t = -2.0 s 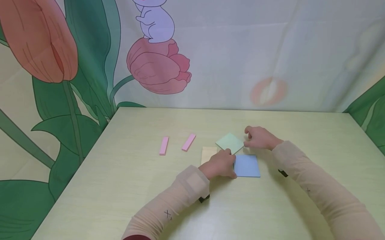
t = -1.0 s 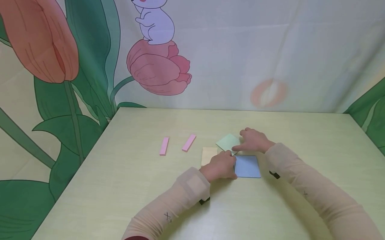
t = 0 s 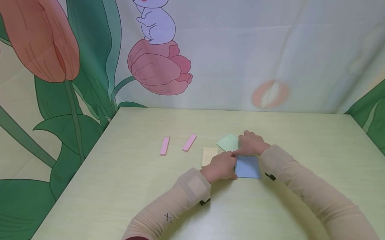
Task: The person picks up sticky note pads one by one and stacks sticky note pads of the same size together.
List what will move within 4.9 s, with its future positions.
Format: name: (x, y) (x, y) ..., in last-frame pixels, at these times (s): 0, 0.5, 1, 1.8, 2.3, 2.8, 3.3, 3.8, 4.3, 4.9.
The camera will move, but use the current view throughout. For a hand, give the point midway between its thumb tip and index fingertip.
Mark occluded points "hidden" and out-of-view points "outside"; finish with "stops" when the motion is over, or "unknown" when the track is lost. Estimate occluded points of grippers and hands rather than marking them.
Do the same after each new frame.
right hand: (228, 146) (229, 145) (229, 144) (231, 142) (231, 142) (231, 143) (232, 143) (232, 144) (233, 142) (233, 139)

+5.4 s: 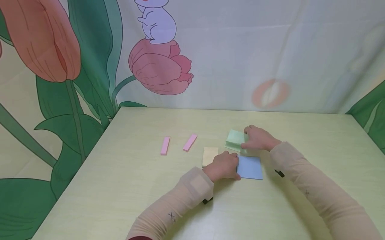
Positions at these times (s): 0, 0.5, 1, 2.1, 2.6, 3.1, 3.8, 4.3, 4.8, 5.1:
green square sticky note pad: (238, 139) (239, 137) (240, 136) (242, 135) (243, 135) (243, 134) (244, 134) (244, 136) stops
right hand: (234, 137) (235, 135) (237, 135) (238, 133) (239, 132) (240, 132) (241, 132) (240, 135) (240, 139) (240, 141)

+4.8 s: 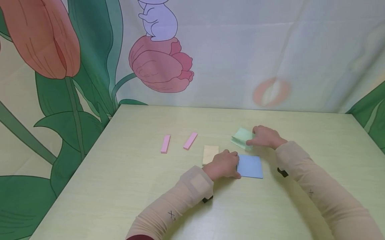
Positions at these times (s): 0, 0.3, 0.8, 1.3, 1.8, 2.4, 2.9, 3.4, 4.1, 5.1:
left hand: (229, 164) (229, 164) (229, 164) (229, 164) (229, 164) (229, 164) (230, 157) (222, 145) (227, 144) (223, 145)
right hand: (240, 137) (240, 139) (239, 143) (238, 144) (238, 146) (251, 142) (250, 138) (248, 135) (245, 139) (246, 142)

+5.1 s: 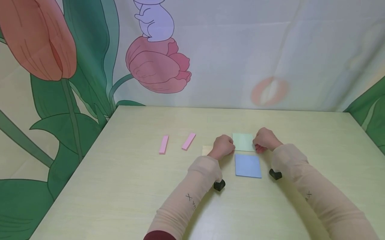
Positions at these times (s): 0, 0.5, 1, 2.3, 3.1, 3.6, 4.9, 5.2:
left hand: (221, 145) (221, 145) (221, 145) (232, 160) (230, 163) stops

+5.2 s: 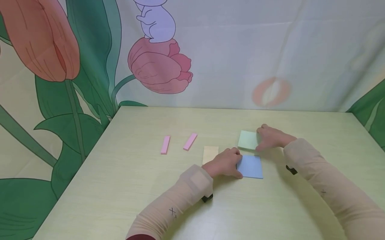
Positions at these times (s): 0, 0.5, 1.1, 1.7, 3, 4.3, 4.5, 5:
green square sticky note pad: (249, 140) (249, 141) (249, 145) (249, 154) (249, 163) stops
left hand: (231, 164) (232, 163) (226, 156) (221, 154) (224, 160) (223, 160) (226, 159) (227, 156)
right hand: (246, 140) (246, 139) (246, 144) (246, 151) (244, 159) (253, 149) (253, 151) (249, 153)

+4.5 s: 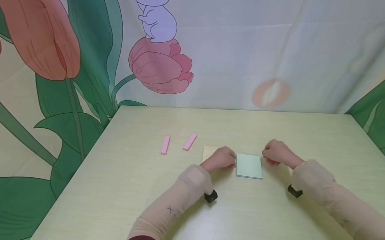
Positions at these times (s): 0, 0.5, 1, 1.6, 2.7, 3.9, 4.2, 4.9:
left hand: (225, 159) (227, 157) (226, 157) (236, 170) (235, 169) (232, 166) (222, 158) (225, 159)
right hand: (253, 152) (248, 154) (251, 143) (236, 148) (236, 150) (249, 147) (250, 151) (249, 152)

